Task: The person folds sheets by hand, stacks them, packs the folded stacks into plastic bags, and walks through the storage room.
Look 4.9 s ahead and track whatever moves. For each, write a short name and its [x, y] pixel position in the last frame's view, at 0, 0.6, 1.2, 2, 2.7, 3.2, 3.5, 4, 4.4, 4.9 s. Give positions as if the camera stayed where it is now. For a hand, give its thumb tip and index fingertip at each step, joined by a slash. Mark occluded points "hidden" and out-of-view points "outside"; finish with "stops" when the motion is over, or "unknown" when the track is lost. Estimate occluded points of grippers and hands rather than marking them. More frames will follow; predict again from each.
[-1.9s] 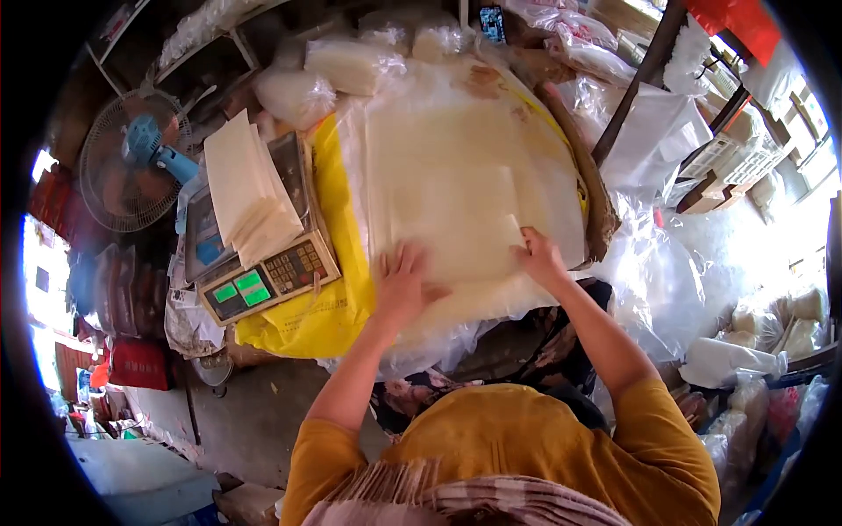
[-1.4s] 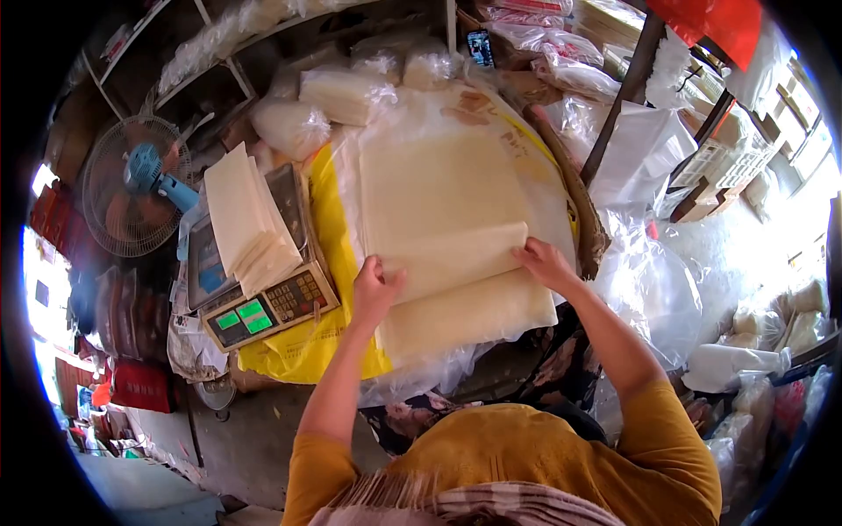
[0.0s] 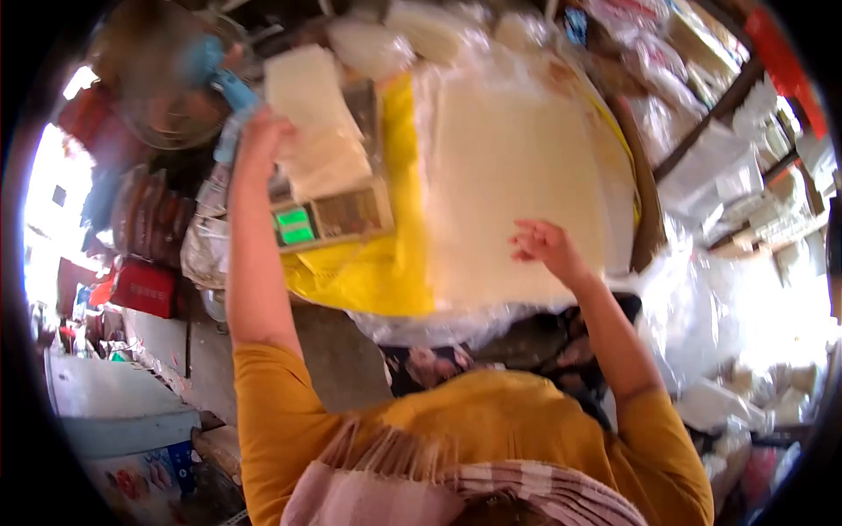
cream sheet: [513, 191] [513, 191] [526, 191] [567, 164] [522, 187] [526, 172] [544, 168] [524, 217] [519, 207] [523, 206]
left hand: [287, 123]/[287, 104] [384, 191]/[369, 157] [475, 294]/[478, 262] [486, 283]/[479, 243] [443, 221]/[435, 215] [485, 251]/[479, 220] [472, 239]/[473, 207] [458, 272]/[463, 246] [484, 259]/[487, 225] [495, 209]/[480, 174]
right hand: [522, 239]/[516, 224] [470, 294]/[476, 286] [491, 263]/[493, 244] [570, 252]/[557, 229] [596, 222]/[597, 216] [555, 231]/[559, 205] [525, 233]/[516, 201] [567, 271]/[565, 259] [559, 234]/[575, 197] [567, 213]/[579, 208]

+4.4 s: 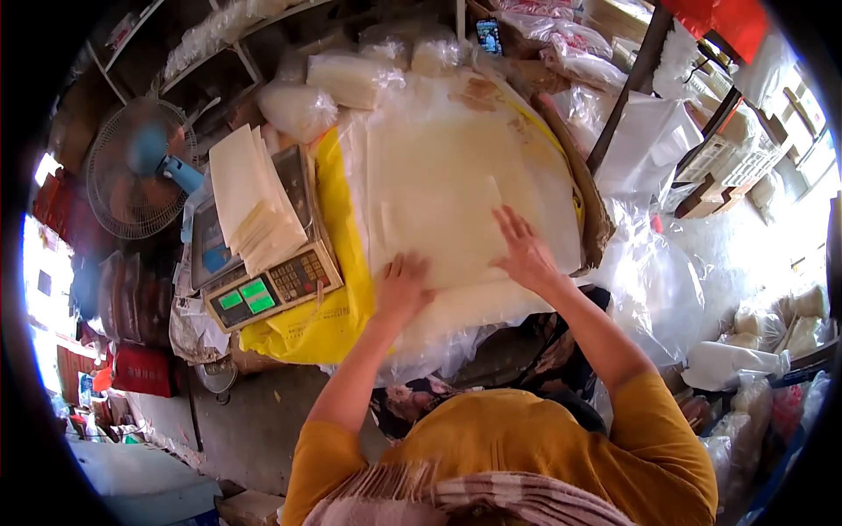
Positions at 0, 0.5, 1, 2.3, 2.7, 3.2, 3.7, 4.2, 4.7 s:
cream sheet: [447, 237] [454, 234] [416, 244] [242, 174] stops
cream sheet: hidden hidden [457, 183] [454, 56] [465, 222] [467, 214] [466, 220] [436, 254] [440, 240]
left hand: [431, 292]/[425, 260] [431, 243]/[408, 213] [426, 270]/[395, 243] [433, 322]/[434, 294] [403, 307]/[402, 294] [448, 290]/[439, 258] [413, 287]/[414, 270] [391, 275]/[374, 250] [432, 296]/[423, 261]
right hand: [494, 252]/[500, 213] [502, 229]/[515, 220] [456, 288]/[456, 266] [528, 137]/[515, 123] [499, 308]/[489, 301] [505, 199]/[505, 190] [487, 267]/[487, 241] [499, 284]/[484, 273] [494, 261]/[502, 230]

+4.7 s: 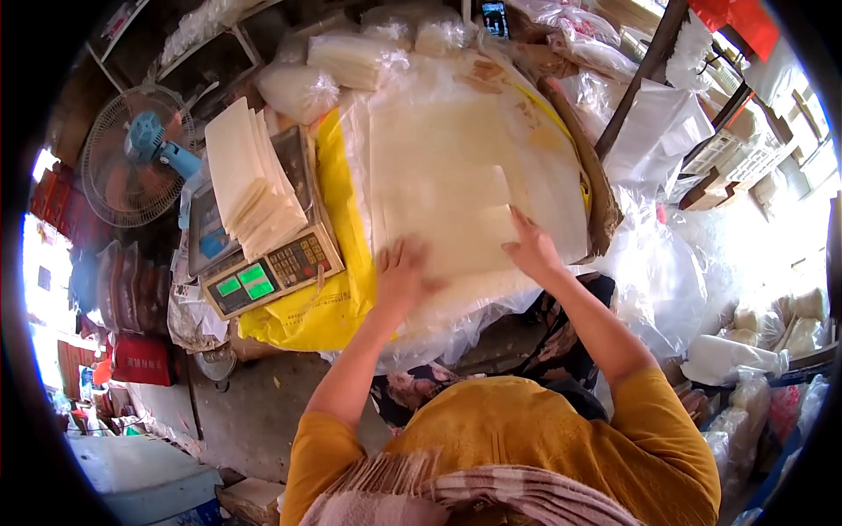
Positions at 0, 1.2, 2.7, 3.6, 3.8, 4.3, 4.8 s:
cream sheet: [445, 224] [474, 231] [243, 150] stops
cream sheet: hidden [430, 161] [460, 186] [442, 208] [462, 209] stops
left hand: [436, 281]/[427, 244] [456, 264]/[447, 240] [443, 241]/[428, 208] [389, 235]/[364, 208] [407, 275]/[404, 246] [421, 264]/[416, 236] [441, 227]/[421, 201]
right hand: [500, 246]/[509, 214] [490, 236]/[501, 221] [484, 153]/[484, 145] [504, 250]/[489, 232] [519, 249]/[515, 239] [511, 258]/[500, 215] [496, 199]/[496, 164]

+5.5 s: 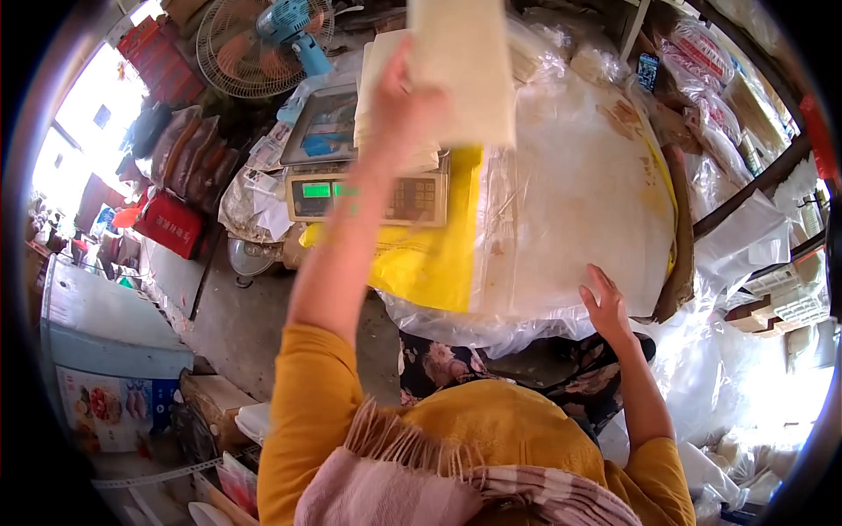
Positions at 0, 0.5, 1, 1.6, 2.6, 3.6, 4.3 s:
cream sheet: [460, 68] [400, 65] [398, 66] [408, 57] [580, 259] [568, 239] [608, 223]
left hand: [444, 94]/[412, 49] [382, 71]/[380, 58] [353, 73]/[346, 66] [393, 74]/[382, 58] [573, 295]/[572, 235] [581, 281]/[584, 248] [604, 219]/[594, 215]
right hand: [585, 290]/[592, 267] [591, 297]/[593, 276] [581, 280]/[581, 262] [561, 263]/[560, 245] [576, 255]/[586, 235] [595, 228]/[593, 245] [648, 226]/[634, 246]

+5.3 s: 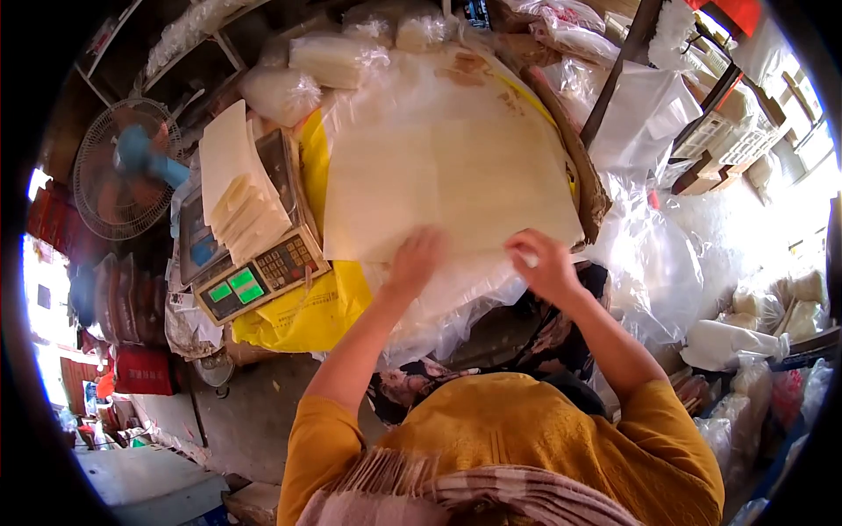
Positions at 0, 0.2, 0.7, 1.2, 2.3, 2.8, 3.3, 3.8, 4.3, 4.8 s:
cream sheet: [230, 154] [230, 154] [230, 154] [230, 154] [230, 154] [230, 154] [230, 154] [230, 154] [230, 154] [205, 161]
cream sheet: [447, 188] [450, 183] [450, 195] [465, 195] [466, 192] [450, 200] [459, 198] [462, 186] [450, 166] [247, 100]
left hand: [436, 255]/[438, 234] [430, 249]/[433, 239] [423, 268]/[428, 252] [447, 216]/[427, 190] [421, 248]/[415, 211] [438, 270]/[431, 235] [405, 211]/[396, 192] [439, 200]/[417, 175] [213, 168]/[184, 167] [184, 183]/[185, 173]
right hand: [511, 254]/[509, 239] [456, 249]/[453, 237] [457, 250]/[450, 243] [523, 237]/[515, 231] [496, 239]/[486, 234] [476, 230]/[474, 208] [518, 209]/[520, 192] [485, 195]/[482, 160] [476, 161]/[481, 150] [270, 101]/[279, 78]

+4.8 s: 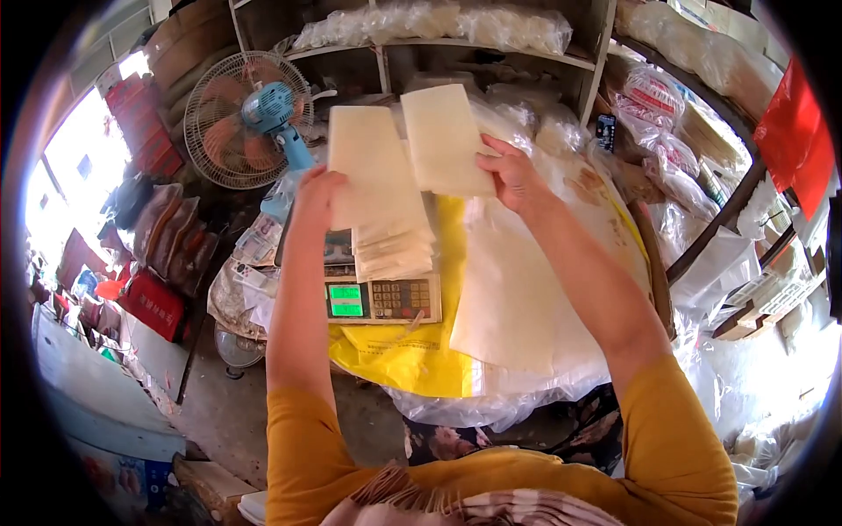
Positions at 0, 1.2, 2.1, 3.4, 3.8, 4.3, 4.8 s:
stack of folded cream sheets: [389, 224] [389, 224] [389, 224] [389, 224] [389, 224] [389, 207] [530, 256]
cream sheet: [507, 296] [534, 299] [546, 303] [529, 281] [292, 208] [313, 229] [313, 229]
left hand: [341, 176]/[342, 166] [485, 353]/[492, 329] [500, 342]/[508, 319] [522, 330]/[494, 286] [283, 239]/[269, 219] [352, 263]/[365, 261] [510, 300]/[511, 289]
right hand: [475, 156]/[478, 137] [538, 358]/[536, 339] [562, 343]/[556, 314] [543, 310]/[538, 298] [485, 235]/[486, 215] [398, 200]/[408, 178] [574, 291]/[569, 266]

